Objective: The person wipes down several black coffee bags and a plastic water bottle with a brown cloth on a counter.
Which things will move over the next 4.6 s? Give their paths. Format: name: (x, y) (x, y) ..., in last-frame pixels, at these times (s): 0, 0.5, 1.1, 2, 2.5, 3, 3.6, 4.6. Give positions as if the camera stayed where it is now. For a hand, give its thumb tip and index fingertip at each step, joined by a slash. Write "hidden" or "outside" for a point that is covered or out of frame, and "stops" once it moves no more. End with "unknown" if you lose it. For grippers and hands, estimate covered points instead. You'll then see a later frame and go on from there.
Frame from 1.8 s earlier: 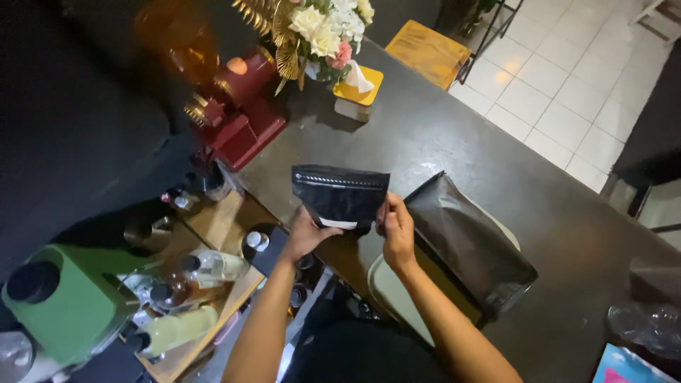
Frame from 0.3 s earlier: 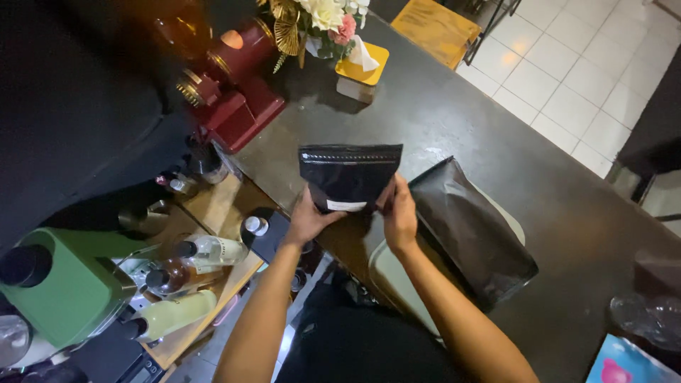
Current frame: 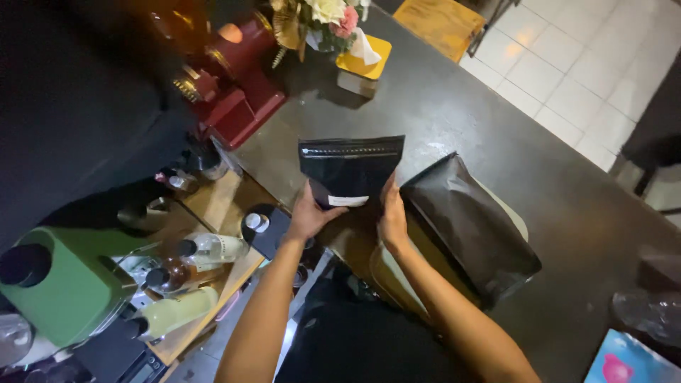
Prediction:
black coffee bag with white label: (350, 174) (350, 179) (343, 170) (330, 169) (341, 163) (339, 173) (267, 139) (242, 118)
brown cloth: (385, 193) (380, 207) (379, 191) (342, 155) (332, 188) (361, 213) (381, 216) (381, 216)
left hand: (345, 212)/(319, 176) (345, 216)/(320, 189) (342, 209)/(312, 174) (350, 208)/(321, 191) (341, 210)/(331, 191) (345, 211)/(315, 188) (291, 179)/(253, 168) (274, 163)/(237, 160)
right hand: (398, 189)/(393, 168) (392, 181)/(382, 177) (369, 210)/(377, 183) (354, 159)/(344, 146) (336, 209)/(325, 196) (357, 216)/(373, 198) (298, 175)/(310, 137) (281, 152)/(289, 119)

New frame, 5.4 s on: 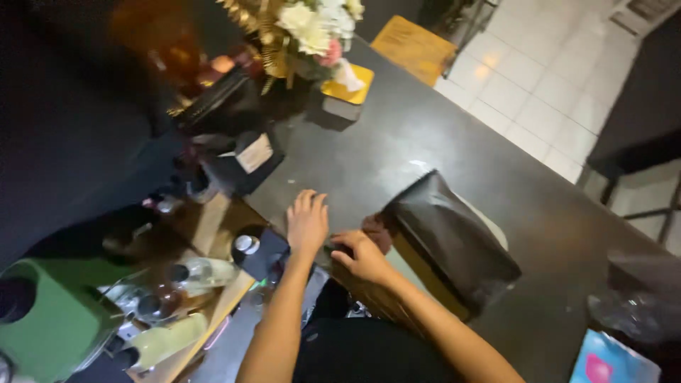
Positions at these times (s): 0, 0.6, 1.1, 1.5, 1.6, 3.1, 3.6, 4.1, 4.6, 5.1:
black coffee bag with cream and yellow label: (451, 239) (451, 239) (456, 203) (438, 155) (413, 141) (434, 176) (432, 182) (432, 179) (399, 183) (371, 187)
brown cloth: (376, 232) (396, 262) (445, 271) (445, 271) (445, 271) (425, 183) (424, 195) (420, 205) (415, 211) (407, 213)
left hand: (326, 209)/(322, 194) (387, 232)/(397, 201) (425, 242)/(453, 211) (418, 192)/(401, 159) (408, 183)/(384, 155) (405, 191)/(425, 160) (402, 205)/(426, 180) (404, 217)/(427, 163) (387, 233)/(384, 186) (370, 241)/(361, 215)
right hand: (336, 254)/(334, 237) (427, 283)/(427, 275) (479, 258)/(481, 246) (445, 184)/(447, 160) (420, 197)/(424, 174) (413, 204)/(425, 195) (402, 203)/(401, 203) (397, 219)/(405, 216) (408, 213)/(407, 209) (403, 216)/(408, 202)

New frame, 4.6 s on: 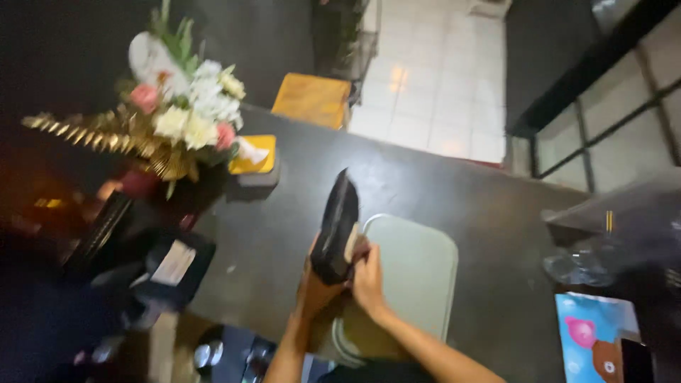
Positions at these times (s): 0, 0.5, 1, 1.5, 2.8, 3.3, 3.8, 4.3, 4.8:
black coffee bag with cream and yellow label: (337, 231) (323, 238) (319, 243) (317, 231) (320, 245) (319, 236) (313, 235) stops
brown cloth: (360, 252) (354, 256) (356, 264) (320, 262) (318, 249) (341, 293) (346, 294) (354, 286) (334, 285)
left hand: (348, 280)/(328, 237) (343, 290)/(327, 267) (338, 285)/(326, 266) (321, 282)/(313, 263) (321, 285)/(312, 262) (315, 283)/(315, 266) stops
right hand: (361, 253)/(359, 249) (358, 256)/(358, 242) (362, 273)/(358, 254) (344, 262)/(331, 252) (336, 251)/(328, 239) (362, 307)/(352, 299) (371, 305)/(360, 290) (366, 305)/(353, 296) (368, 285)/(352, 280)

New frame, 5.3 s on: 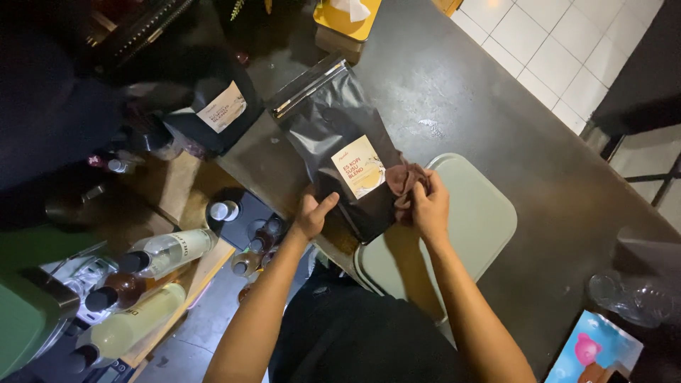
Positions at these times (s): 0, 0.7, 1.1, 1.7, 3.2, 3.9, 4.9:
black coffee bag with cream and yellow label: (340, 149) (379, 173) (373, 171) (388, 165) (369, 162) (331, 147) (367, 176)
brown cloth: (405, 187) (442, 156) (408, 190) (434, 177) (405, 174) (365, 184) (355, 216)
left hand: (335, 195)/(340, 181) (369, 166)/(358, 131) (350, 181)/(332, 174) (348, 139)/(347, 136) (330, 148)/(327, 133) (353, 212)/(333, 171) (344, 230)/(344, 165)
right hand: (415, 179)/(410, 172) (457, 140)/(451, 127) (429, 166)/(421, 157) (459, 150)/(445, 138) (408, 166)/(398, 148) (381, 175)/(369, 158) (371, 210)/(363, 188)

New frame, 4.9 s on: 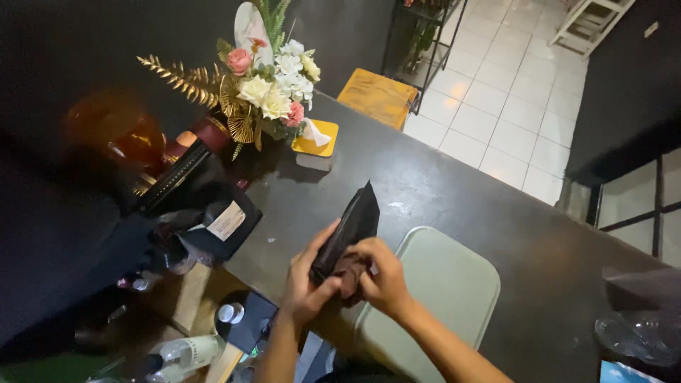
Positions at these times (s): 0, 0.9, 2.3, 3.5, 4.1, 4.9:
black coffee bag with cream and yellow label: (349, 234) (359, 248) (353, 209) (361, 231) (353, 230) (375, 230)
brown cloth: (350, 273) (347, 283) (374, 229) (406, 208) (408, 226) (392, 200)
left hand: (336, 279)/(331, 229) (338, 267)/(348, 248) (364, 262)/(333, 214) (351, 265)/(331, 236) (349, 254)/(324, 227) (394, 190)/(382, 192)
right hand: (364, 267)/(353, 248) (349, 282)/(355, 275) (373, 245)/(368, 225) (409, 209)/(400, 196) (409, 230)/(405, 222) (394, 220)/(387, 206)

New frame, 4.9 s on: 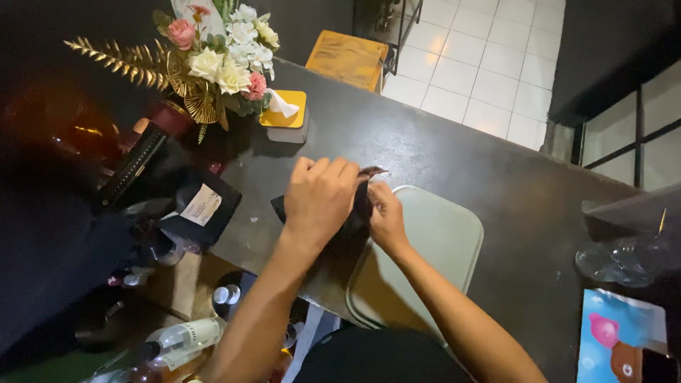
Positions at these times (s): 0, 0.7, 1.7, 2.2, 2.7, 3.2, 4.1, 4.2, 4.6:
black coffee bag with cream and yellow label: (351, 218) (303, 230) (343, 234) (311, 226) (286, 235) (299, 227) (330, 227) (332, 225) (325, 211)
brown cloth: (368, 183) (344, 232) (364, 255) (322, 228) (328, 250) (287, 236) (376, 250) (362, 257) (362, 257)
left hand: (363, 177)/(351, 180) (362, 200)/(352, 207) (348, 242)/(317, 223) (336, 261)/(287, 224) (293, 256)/(304, 248) (307, 258)/(308, 242) (294, 223)/(292, 220) (303, 223)/(293, 221) (297, 205)/(287, 201)
right hand: (373, 203)/(364, 189) (378, 212)/(368, 206) (391, 225)/(385, 231) (357, 209)/(341, 207) (336, 242)/(335, 217) (307, 254)/(293, 213) (411, 248)/(401, 231) (391, 231)/(389, 206) (362, 158)/(362, 153)

